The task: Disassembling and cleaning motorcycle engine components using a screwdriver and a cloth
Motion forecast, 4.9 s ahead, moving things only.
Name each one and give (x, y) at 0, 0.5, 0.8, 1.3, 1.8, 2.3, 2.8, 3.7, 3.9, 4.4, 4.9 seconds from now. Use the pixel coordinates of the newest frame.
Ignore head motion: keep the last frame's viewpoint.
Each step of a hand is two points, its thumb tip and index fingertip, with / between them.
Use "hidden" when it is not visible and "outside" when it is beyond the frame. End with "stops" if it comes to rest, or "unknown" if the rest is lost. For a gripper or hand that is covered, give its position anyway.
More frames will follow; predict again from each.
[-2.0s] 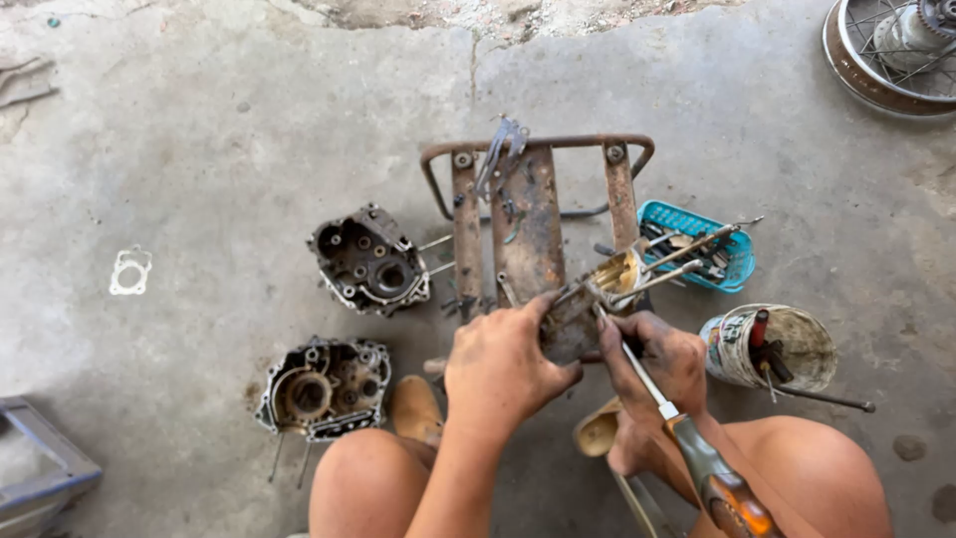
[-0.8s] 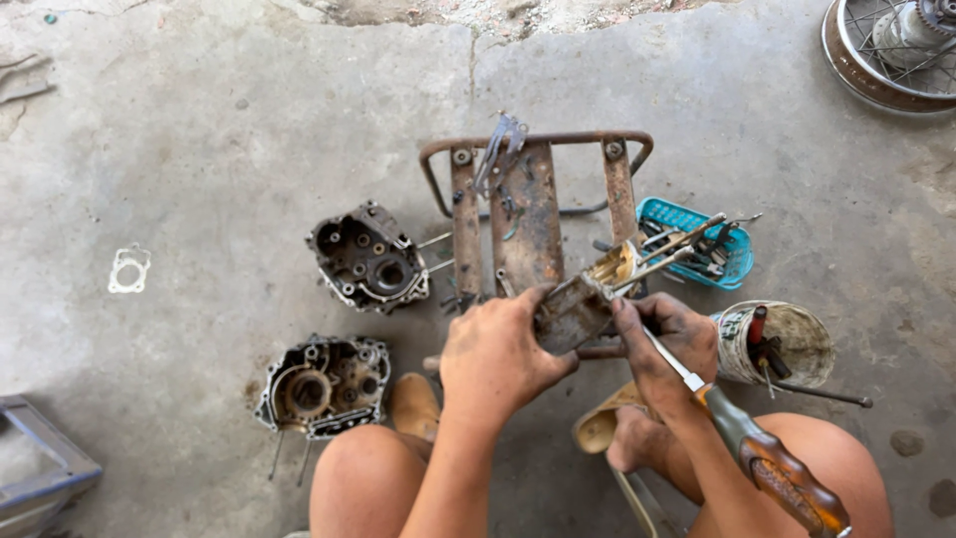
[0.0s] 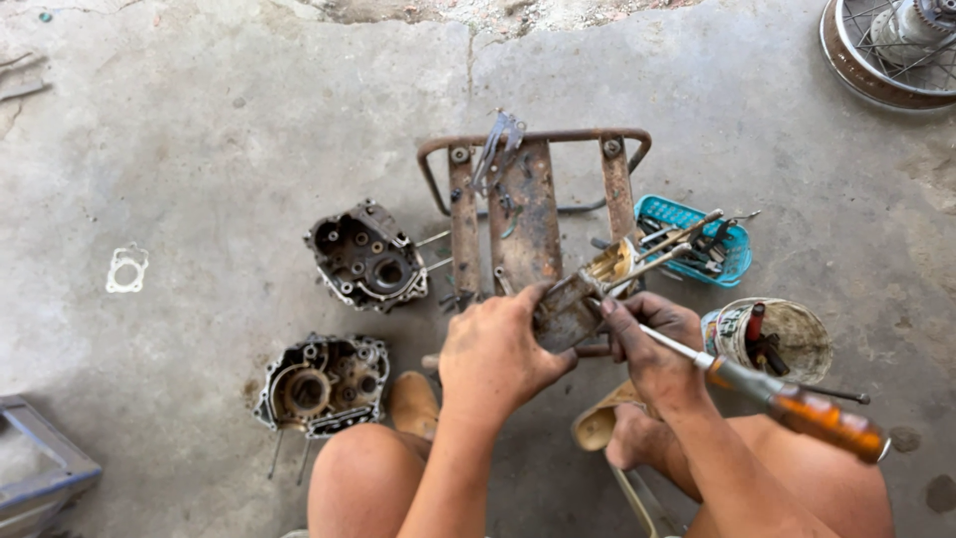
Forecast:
orange-handled screwdriver: (736, 378) (724, 391) (714, 408) (717, 402) (736, 390) (741, 390) (715, 398) (698, 401) (684, 411) (702, 392) (689, 401)
large crankcase half with long studs and gear: (568, 311) (566, 312) (559, 307) (560, 310) (558, 307) (561, 308) (561, 311) (553, 313) stops
right hand: (610, 307)/(605, 327) (609, 301)/(603, 331) (600, 314)/(599, 335) (611, 300)/(605, 331) (609, 307)/(608, 340) (607, 307)/(608, 339) (606, 296)/(601, 329) (586, 299)/(595, 329) (577, 301)/(587, 323) (589, 300)/(595, 322) (579, 301)/(586, 315)

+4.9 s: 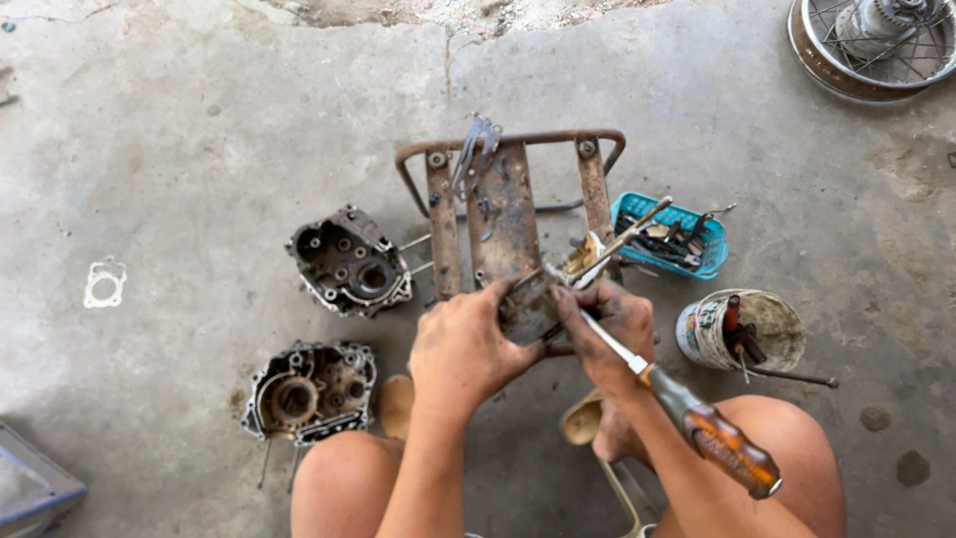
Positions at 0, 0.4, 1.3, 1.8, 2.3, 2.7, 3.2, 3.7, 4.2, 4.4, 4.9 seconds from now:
orange-handled screwdriver: (666, 393) (655, 408) (686, 377) (631, 422) (494, 402) stops
large crankcase half with long studs and gear: (529, 308) (531, 306) (534, 305) (540, 307) (538, 302) (540, 308) (539, 302) (536, 297) (511, 274) (508, 272) (500, 273)
left hand: (546, 348)/(511, 293) (545, 350)/(512, 293) (544, 347)/(512, 288) (546, 352)/(515, 295) (534, 339)/(504, 278) (541, 341)/(510, 275) (546, 354)/(512, 282) (545, 349)/(510, 281) (510, 299)/(469, 243) (509, 292)/(460, 236) (490, 302)/(481, 271)
right hand: (560, 296)/(567, 310) (560, 308)/(565, 317) (575, 293)/(577, 320) (586, 300)/(599, 313) (587, 328)/(563, 339) (578, 322)/(569, 329) (577, 313)/(571, 321) (576, 303)/(568, 309) (550, 284)/(556, 270) (528, 277)/(535, 264) (514, 270)/(519, 253)

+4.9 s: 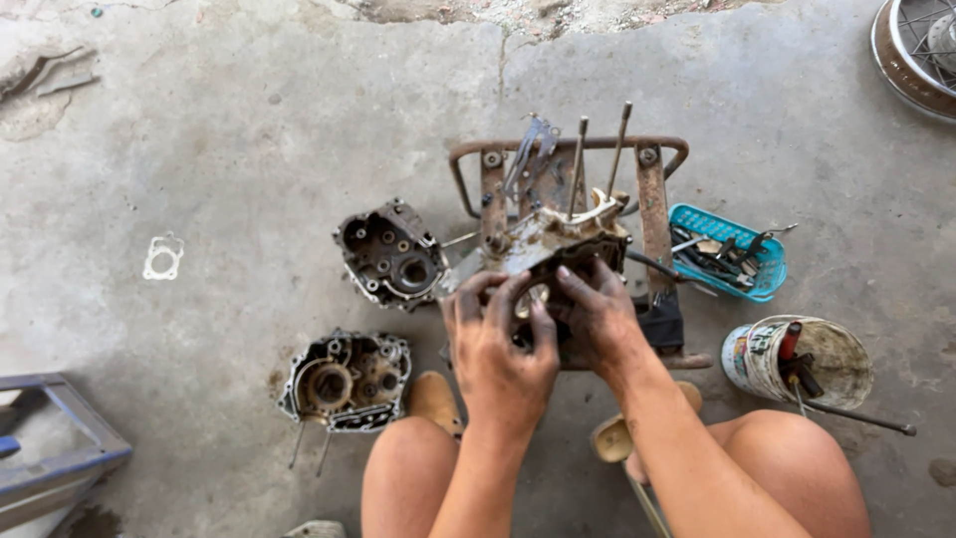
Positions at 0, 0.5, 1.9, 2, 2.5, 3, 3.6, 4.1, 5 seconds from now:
large crankcase half with long studs and gear: (541, 273) (542, 289) (546, 284) (546, 281) (547, 328) stops
left hand: (538, 309)/(531, 278) (547, 300)/(534, 276) (562, 262)/(569, 265) (552, 258)/(551, 253) (500, 340)/(509, 328) (512, 441)/(516, 441) (442, 467)/(437, 470) (447, 451)/(439, 455) (537, 400)/(532, 412)
right hand: (559, 275)/(564, 258) (576, 298)/(573, 275) (570, 263)/(566, 239) (577, 267)/(569, 241) (558, 328)/(543, 320) (562, 426)/(556, 429) (544, 431)/(546, 431) (540, 445)/(545, 444) (528, 413)/(529, 407)

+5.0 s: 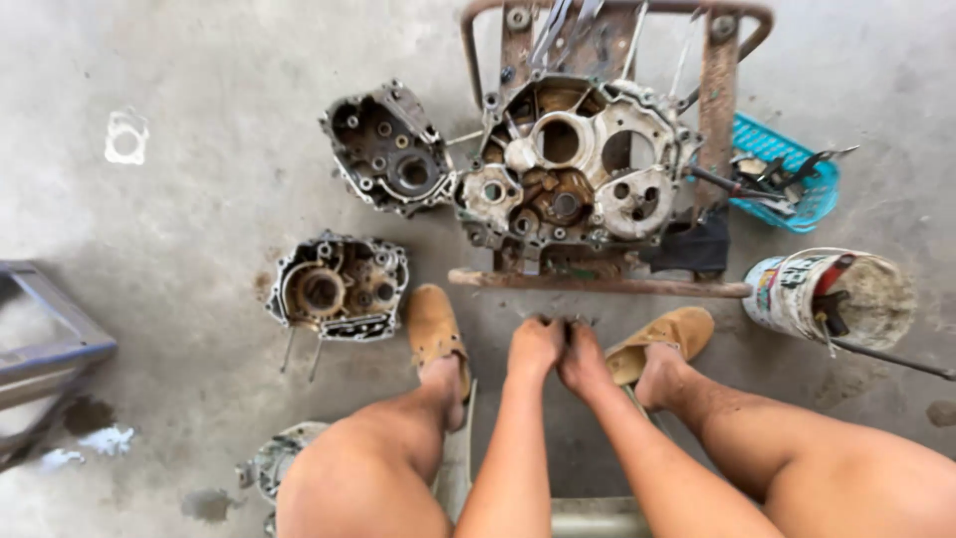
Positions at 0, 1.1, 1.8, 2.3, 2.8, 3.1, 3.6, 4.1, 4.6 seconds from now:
orange-handled screwdriver: hidden (872, 184) (810, 199) (809, 206) (892, 178) (849, 162) (800, 170) (901, 138) (949, 83)
black cloth: (693, 245) (693, 245) (693, 245) (693, 245) (693, 245) (693, 245) (693, 245) (693, 245) (741, 324)
left hand: (560, 320)/(552, 333) (742, 291)/(726, 241) (622, 334)/(642, 254) (648, 359)/(657, 315) (693, 294)/(687, 243) (721, 163)/(771, 162) (676, 204)/(714, 201) (757, 212)/(744, 203) (880, 270)/(782, 235)
right hand: (551, 334)/(551, 327) (767, 195)/(758, 158) (742, 216)/(734, 185) (733, 226)/(725, 190) (806, 223)/(812, 157) (743, 218)/(775, 157) (736, 234)/(749, 183) (790, 232)/(778, 225) (745, 308)/(755, 312)

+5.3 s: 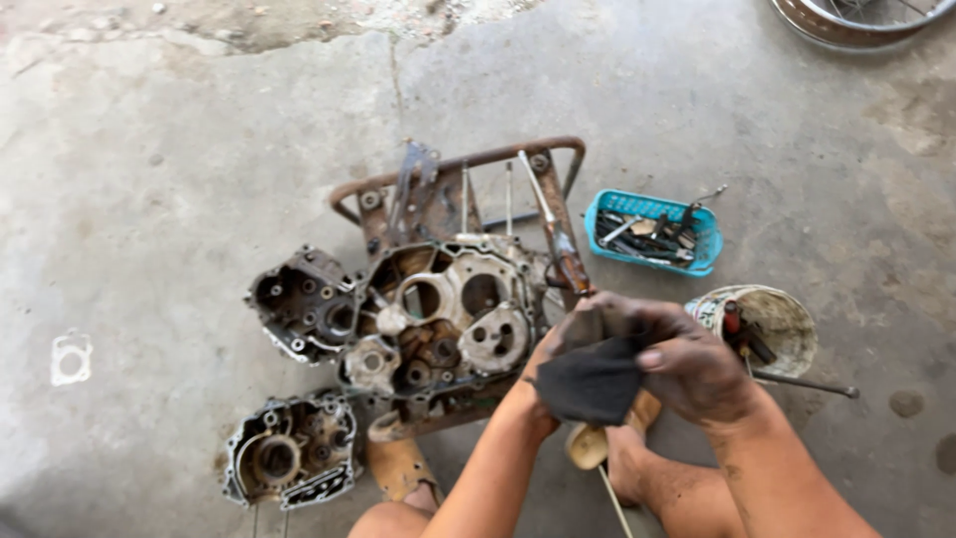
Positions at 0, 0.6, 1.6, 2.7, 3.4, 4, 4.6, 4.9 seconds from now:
black cloth: (592, 381) (410, 395) (534, 281) (501, 323) (530, 348) (524, 360) (547, 371) (546, 392)
left hand: (582, 313)/(607, 307) (432, 308)/(510, 296) (520, 369)/(500, 316) (499, 374)/(488, 358) (527, 377)/(504, 348) (518, 383)/(510, 349) (532, 376)/(506, 351) (528, 369)/(500, 360)
right hand: (650, 358)/(594, 312) (444, 356)/(415, 306) (515, 315)/(513, 303) (516, 329)/(512, 317) (535, 311)/(528, 299) (525, 333)/(522, 317) (549, 364)/(542, 352) (561, 384)/(553, 365)

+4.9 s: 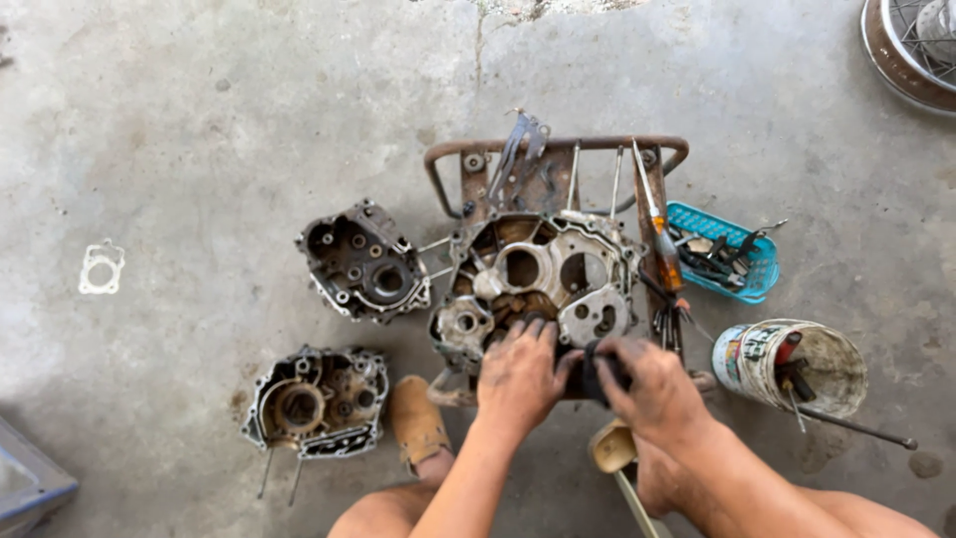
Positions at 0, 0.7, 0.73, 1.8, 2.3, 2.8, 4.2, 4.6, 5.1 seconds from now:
black cloth: (595, 375) (607, 312) (606, 311) (494, 358) (502, 357) (493, 356) (483, 343) (499, 358) (495, 360)
left hand: (574, 352)/(546, 339) (578, 354)/(548, 333) (578, 355)/(549, 333) (480, 380)/(449, 301) (488, 361)/(461, 298) (485, 353)/(469, 298) (470, 353)/(469, 301) (482, 378)/(466, 304) (470, 365)/(465, 303)
right hand: (604, 372)/(600, 352) (602, 282)/(604, 275) (591, 291)/(592, 282) (492, 365)/(479, 342) (502, 361)/(500, 351) (493, 352)/(491, 349) (472, 348)/(470, 342) (488, 359)/(479, 338) (483, 361)/(483, 351)

